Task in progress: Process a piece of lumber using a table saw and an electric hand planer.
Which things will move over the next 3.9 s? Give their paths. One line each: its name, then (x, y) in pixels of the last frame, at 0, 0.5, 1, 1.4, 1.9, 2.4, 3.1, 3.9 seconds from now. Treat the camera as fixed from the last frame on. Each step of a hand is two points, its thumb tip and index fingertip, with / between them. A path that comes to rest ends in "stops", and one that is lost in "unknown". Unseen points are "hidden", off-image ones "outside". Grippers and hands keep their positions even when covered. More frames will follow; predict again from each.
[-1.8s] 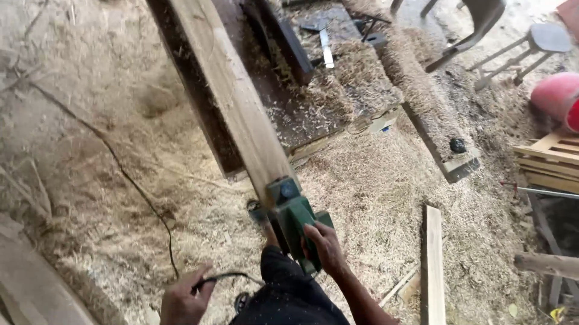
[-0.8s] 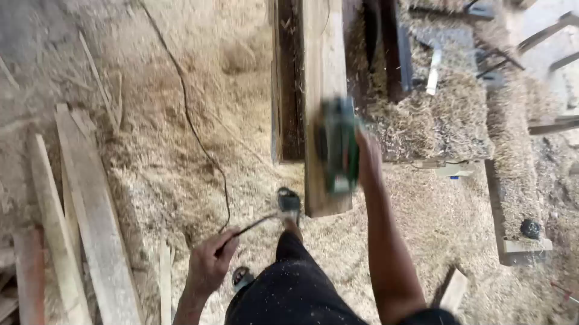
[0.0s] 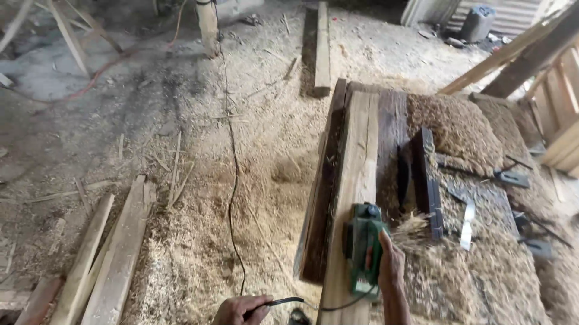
green electric hand planer: (365, 250) (366, 155) (359, 273) outside (340, 240) (344, 177) outside (345, 151)
black power cord: (282, 301) (316, 235) (240, 307) outside (244, 290) (261, 265) outside (268, 226)
left hand: (266, 308)/(268, 298) (306, 275)/(301, 249) (221, 319)/(216, 322) outside (220, 292)/(226, 287) (242, 292)/(247, 273) (218, 316)/(227, 307) (247, 257)/(251, 240)
right hand: (383, 234)/(373, 244) (378, 130)/(371, 140) (385, 264)/(372, 274) outside (357, 232)/(348, 244) (355, 159)/(347, 170) outside (352, 132)/(346, 146)

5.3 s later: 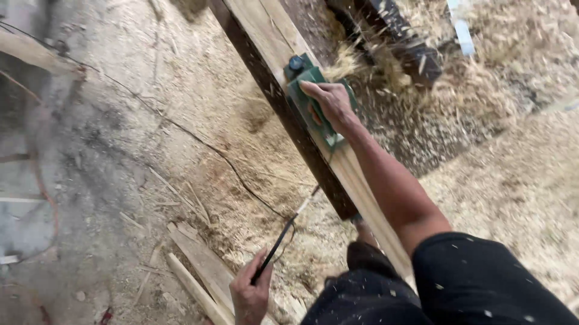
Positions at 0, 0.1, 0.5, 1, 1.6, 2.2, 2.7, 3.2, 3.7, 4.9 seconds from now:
green electric hand planer: (314, 101) (299, 77) (320, 117) (423, 291) (352, 140) outside (374, 145) (336, 96) outside (326, 109)
black power cord: (279, 239) (272, 227) (273, 248) outside (266, 199) (221, 106) (272, 149) (278, 116) (231, 51) (263, 110)
left hand: (269, 264)/(264, 249) (268, 264)/(261, 248) (262, 278)/(249, 258) (282, 324)/(283, 298) (252, 205)/(253, 190) (223, 153)/(212, 134) (255, 150)/(257, 140) (267, 121)/(271, 112) (220, 63)/(226, 62) (254, 114)/(259, 107)
right hand: (305, 83)/(305, 101) (284, 54)/(283, 71) (314, 97)/(312, 108) (452, 306)/(440, 310) (368, 137)/(364, 151) outside (390, 147)/(388, 159) (353, 94)/(355, 114) outside (341, 105)/(347, 125)

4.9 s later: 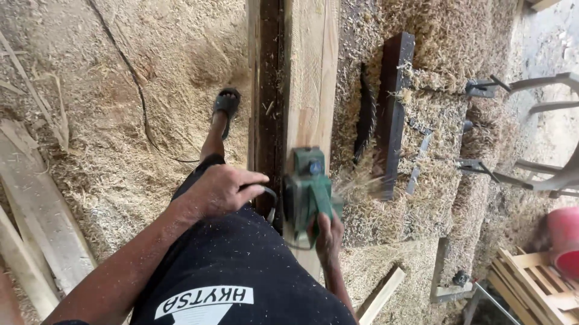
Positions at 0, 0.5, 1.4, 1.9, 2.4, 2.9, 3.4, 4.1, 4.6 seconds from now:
green electric hand planer: (308, 196) (315, 6) (298, 191) (299, 2) (297, 141) (291, 291) (293, 178) outside (305, 205)
black power cord: (270, 191) (233, 108) (258, 182) (235, 70) (233, 165) (257, 278) (247, 180) (201, 36) (250, 197)
left hand: (260, 193)/(266, 180) (221, 126)/(224, 114) (250, 181)/(253, 174) (214, 80)/(220, 77) (214, 167)/(219, 161) (249, 271)/(253, 262) (232, 178)/(234, 173) (184, 46)/(187, 42) (236, 191)/(238, 186)
right hand: (326, 213)/(314, 218) outside (312, 210)/(304, 218) outside/(302, 17) (312, 138)/(303, 149) (296, 322)/(290, 314) (304, 194)/(297, 203) outside (316, 212)/(307, 221)

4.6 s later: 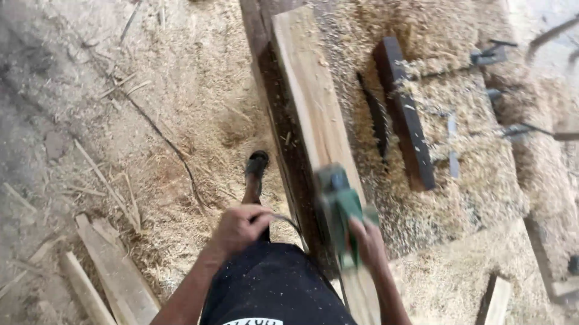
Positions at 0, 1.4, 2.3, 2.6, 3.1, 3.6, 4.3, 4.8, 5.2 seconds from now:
green electric hand planer: (342, 217) (307, 60) (361, 322) (355, 311) (328, 190) (293, 63) (327, 168) outside (354, 286)
black power cord: (284, 218) (249, 153) (316, 284) (312, 295) (282, 220) (238, 132) (239, 215) outside (322, 293)
left hand: (270, 214)/(272, 211) (231, 163)/(229, 162) (298, 281)/(300, 276) (294, 285)/(294, 276) (273, 221)/(270, 216) (230, 137)/(225, 140) (224, 205)/(225, 197) (319, 313)/(337, 302) (317, 276)/(320, 263)
right hand: (355, 219)/(349, 232) (303, 42)/(300, 62) outside outside (332, 206)/(333, 212) (293, 57)/(295, 78) (328, 152)/(329, 173) outside (352, 320)/(358, 315)

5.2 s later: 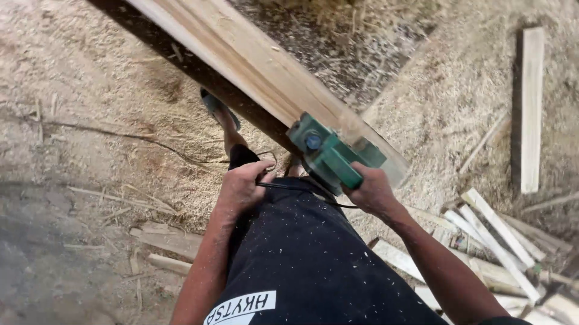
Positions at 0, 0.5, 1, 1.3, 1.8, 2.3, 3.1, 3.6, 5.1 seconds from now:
green electric hand planer: (330, 156) (198, 65) outside outside (326, 152) (394, 189) outside outside outside
black power cord: (289, 187) (199, 145) (82, 104) (145, 149) (260, 184) (298, 167) (215, 151) (142, 124) (316, 130)
left hand: (275, 177)/(273, 164) (187, 141)/(184, 133) (89, 128)/(87, 120) (136, 161)/(137, 153) (231, 153)/(230, 147) (262, 125)/(251, 115) (162, 122)/(157, 109) (110, 158)/(118, 143) (282, 119)/(251, 96)
right hand: (342, 186)/(346, 178) (207, 93)/(216, 77) outside outside (328, 174)/(334, 162) (400, 213)/(406, 202) outside outside outside

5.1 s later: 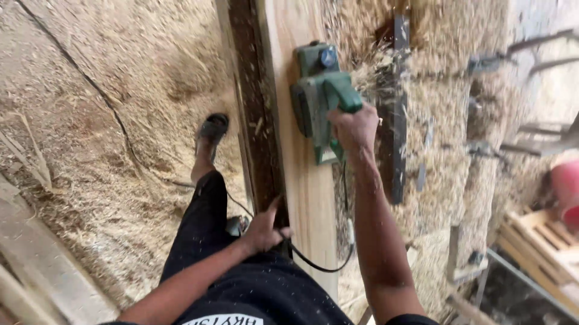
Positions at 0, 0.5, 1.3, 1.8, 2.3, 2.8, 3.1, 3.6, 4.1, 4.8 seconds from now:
green electric hand planer: (326, 101) outside (335, 285) (340, 269) (337, 165) outside outside (327, 230) (324, 277) (317, 61)
black power cord: (312, 264) (298, 179) (229, 265) (245, 275) (238, 243) (232, 168) (228, 122) (232, 225) (257, 270) (226, 170)
left hand: (291, 232)/(280, 193) (292, 230)/(275, 195) (217, 237)/(223, 230) (238, 240)/(239, 230) (215, 184)/(220, 179) (188, 119)/(197, 119) (182, 133)/(191, 130) (207, 193)/(217, 186) (252, 236)/(255, 229) (183, 123)/(195, 125)
right hand: (334, 112)/(335, 115) outside (336, 310)/(340, 310) (343, 292)/(346, 289) (343, 182)/(347, 184) outside/(334, 9) outside (328, 254)/(333, 249) (325, 304)/(330, 295) (328, 75)/(332, 75)

